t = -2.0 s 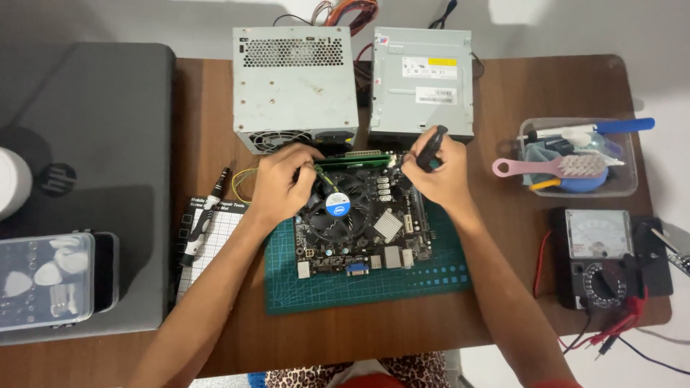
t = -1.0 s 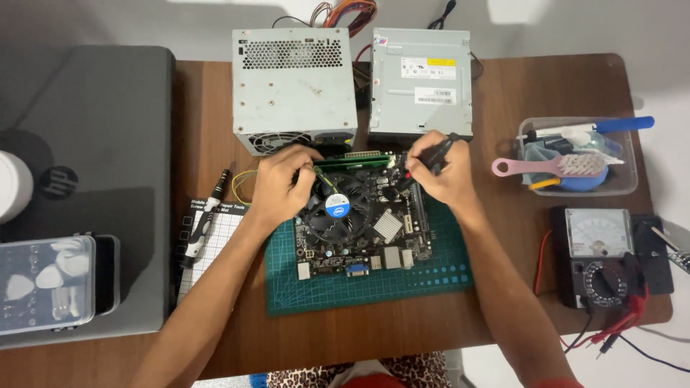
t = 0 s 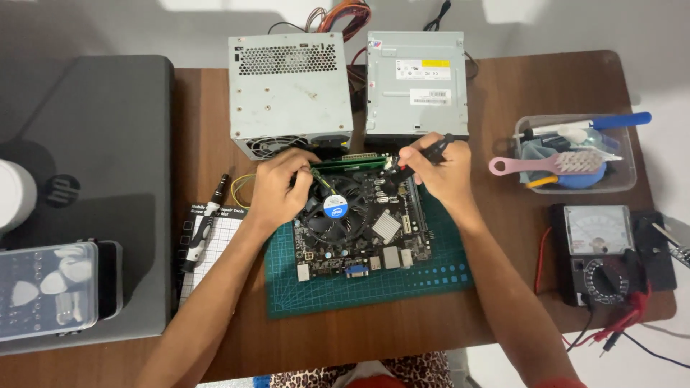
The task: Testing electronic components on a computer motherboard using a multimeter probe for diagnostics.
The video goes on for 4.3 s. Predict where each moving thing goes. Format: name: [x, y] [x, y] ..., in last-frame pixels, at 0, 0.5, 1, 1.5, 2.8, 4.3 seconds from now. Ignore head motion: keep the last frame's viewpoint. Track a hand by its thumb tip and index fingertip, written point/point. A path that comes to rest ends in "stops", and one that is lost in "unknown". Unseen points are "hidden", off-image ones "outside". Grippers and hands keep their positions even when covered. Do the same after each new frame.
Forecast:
right hand: [403, 148]/[409, 160] [418, 154]/[415, 163] [418, 145]/[416, 159] [429, 134]/[422, 154] [402, 160]/[406, 165] [403, 147]/[407, 167]

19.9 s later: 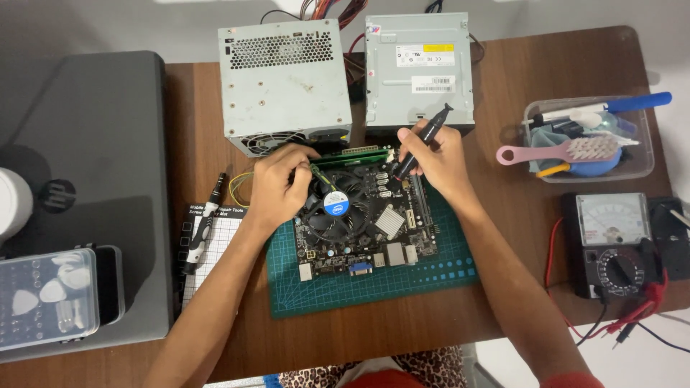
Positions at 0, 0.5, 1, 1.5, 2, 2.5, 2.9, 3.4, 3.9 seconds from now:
black cleaning brush pen: [422, 141] [422, 142] [421, 142] [421, 141] [424, 144] [420, 149] [419, 149] [414, 151] [416, 154]

